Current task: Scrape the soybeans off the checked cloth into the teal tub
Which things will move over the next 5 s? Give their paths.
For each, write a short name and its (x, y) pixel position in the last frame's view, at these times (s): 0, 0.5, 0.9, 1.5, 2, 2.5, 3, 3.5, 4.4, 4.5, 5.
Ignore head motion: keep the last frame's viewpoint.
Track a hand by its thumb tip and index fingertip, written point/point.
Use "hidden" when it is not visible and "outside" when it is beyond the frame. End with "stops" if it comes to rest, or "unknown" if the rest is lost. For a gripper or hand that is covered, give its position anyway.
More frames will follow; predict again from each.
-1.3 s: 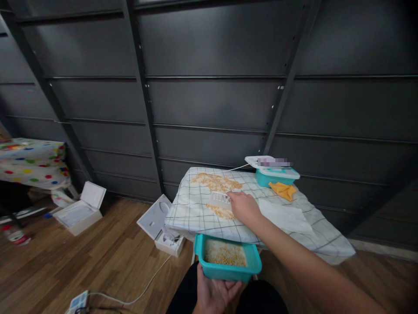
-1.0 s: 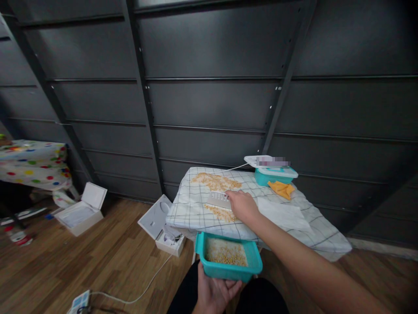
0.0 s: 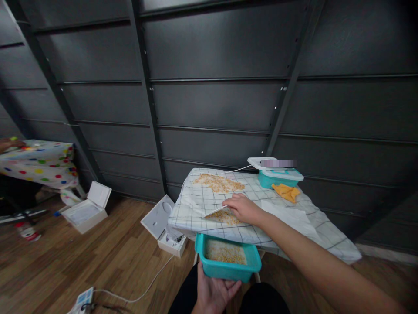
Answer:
white slotted scraper: (214, 210) (223, 223) (228, 227) (237, 201) (238, 205) (234, 211) (232, 212) (235, 207) (227, 234) (225, 237) (219, 226)
loose yellow soybeans: (226, 217) (235, 222) (233, 223) (233, 223) (233, 223) (232, 224) (229, 224) (226, 223) (227, 245) (229, 251) (219, 184)
right hand: (230, 208)/(223, 208) (241, 216)/(232, 219) (246, 219)/(236, 223) (251, 202)/(242, 196) (248, 204)/(244, 201) (241, 214)/(238, 214) (239, 217)/(239, 220) (242, 212)/(240, 212) (246, 239)/(233, 233) (247, 242)/(234, 236) (237, 231)/(227, 227)

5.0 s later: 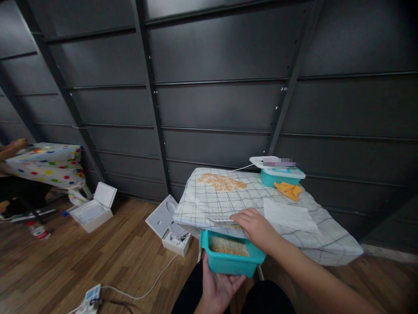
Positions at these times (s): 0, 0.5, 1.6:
white slotted scraper: (223, 221) (234, 234) (233, 223)
right hand: (240, 226)/(230, 221) (254, 231)/(243, 231) (253, 240)/(240, 225)

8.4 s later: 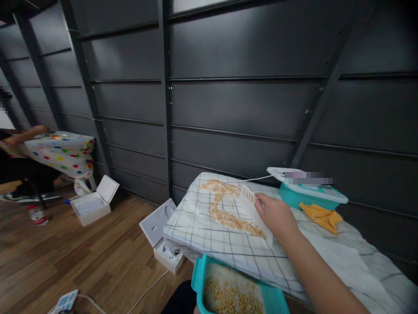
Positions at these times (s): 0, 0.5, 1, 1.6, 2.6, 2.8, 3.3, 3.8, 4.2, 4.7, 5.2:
open teal plastic tub: hidden hidden (235, 304) (238, 308) (238, 310) (238, 309) (237, 313) outside outside (232, 310) (237, 313)
white slotted scraper: (251, 208) (245, 223) (256, 226) (246, 223) (250, 260) (248, 255) (215, 201) (205, 201) (207, 213) (215, 229) (227, 245)
loose yellow soybeans: (229, 216) (226, 220) (225, 219) (227, 224) (226, 242) (221, 232) (220, 226) (219, 227) (220, 229) (224, 238) (233, 247)
right hand: (257, 200)/(254, 196) (249, 212)/(245, 211) (266, 218)/(263, 213) (263, 227)/(254, 218) (286, 289)/(262, 267) (280, 277)/(256, 253) (233, 203)/(221, 196) (221, 199)/(212, 197) (229, 207)/(216, 208) (241, 219)/(228, 222) (254, 229)/(240, 234)

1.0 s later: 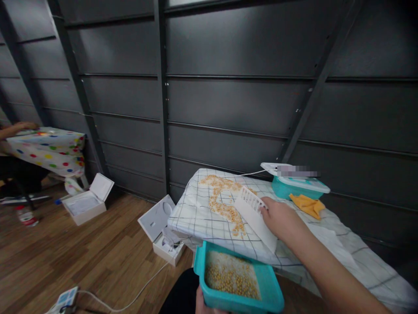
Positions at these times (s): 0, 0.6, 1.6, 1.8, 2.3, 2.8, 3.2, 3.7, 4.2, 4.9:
open teal plastic tub: (236, 279) (240, 282) (239, 283) (239, 283) (238, 285) (241, 288) (241, 289) (234, 284) (238, 287) (238, 285)
white slotted scraper: (253, 214) (244, 212) (250, 240) (248, 236) (217, 193) (207, 194) (209, 204) (218, 218) (229, 230) (243, 199)
loose yellow soybeans: (225, 209) (227, 213) (228, 227) (224, 219) (222, 215) (220, 216) (221, 218) (225, 225) (234, 232) (240, 230)
left hand: (210, 280)/(226, 267) (208, 282)/(239, 282) (208, 283)/(236, 281) (207, 282)/(235, 278) (202, 289)/(237, 286) (202, 292)/(239, 289) (203, 293)/(239, 290) (201, 290)/(235, 282) (203, 291)/(238, 284) (206, 286)/(237, 286)
right hand: (262, 206)/(259, 203) (260, 214)/(251, 207) (279, 259)/(260, 245) (275, 250)/(255, 234) (233, 194)/(222, 189) (222, 191)/(213, 190) (229, 198)/(218, 200) (241, 208)/(229, 211) (252, 216)/(240, 221) (264, 197)/(252, 194)

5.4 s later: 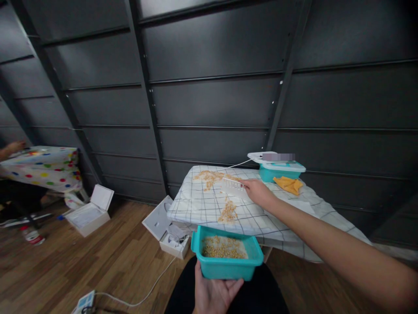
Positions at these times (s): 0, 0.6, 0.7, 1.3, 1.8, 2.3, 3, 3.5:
open teal plastic tub: (227, 253) (227, 253) (226, 253) (226, 252) (225, 252) (225, 252) (218, 254) (218, 251)
white slotted scraper: (233, 188) (229, 201) (229, 201) (233, 213) (217, 193) (208, 204) (217, 237) (220, 211)
loose yellow soybeans: (228, 212) (228, 213) (227, 213) (220, 218) (215, 214) (217, 215) (214, 218) (214, 218)
left hand: (202, 257)/(226, 253) (201, 259)/(225, 255) (201, 259)/(226, 256) (200, 257)/(226, 252) (201, 258)/(223, 251) (197, 259)/(222, 251) (194, 258)/(218, 251) (192, 258)/(217, 251)
right hand: (245, 186)/(237, 182) (244, 202)/(235, 199) (245, 204)/(235, 200) (249, 215)/(238, 207) (231, 194)/(222, 189) (225, 206)/(215, 203) (241, 243)/(227, 242) (240, 213)/(228, 208)

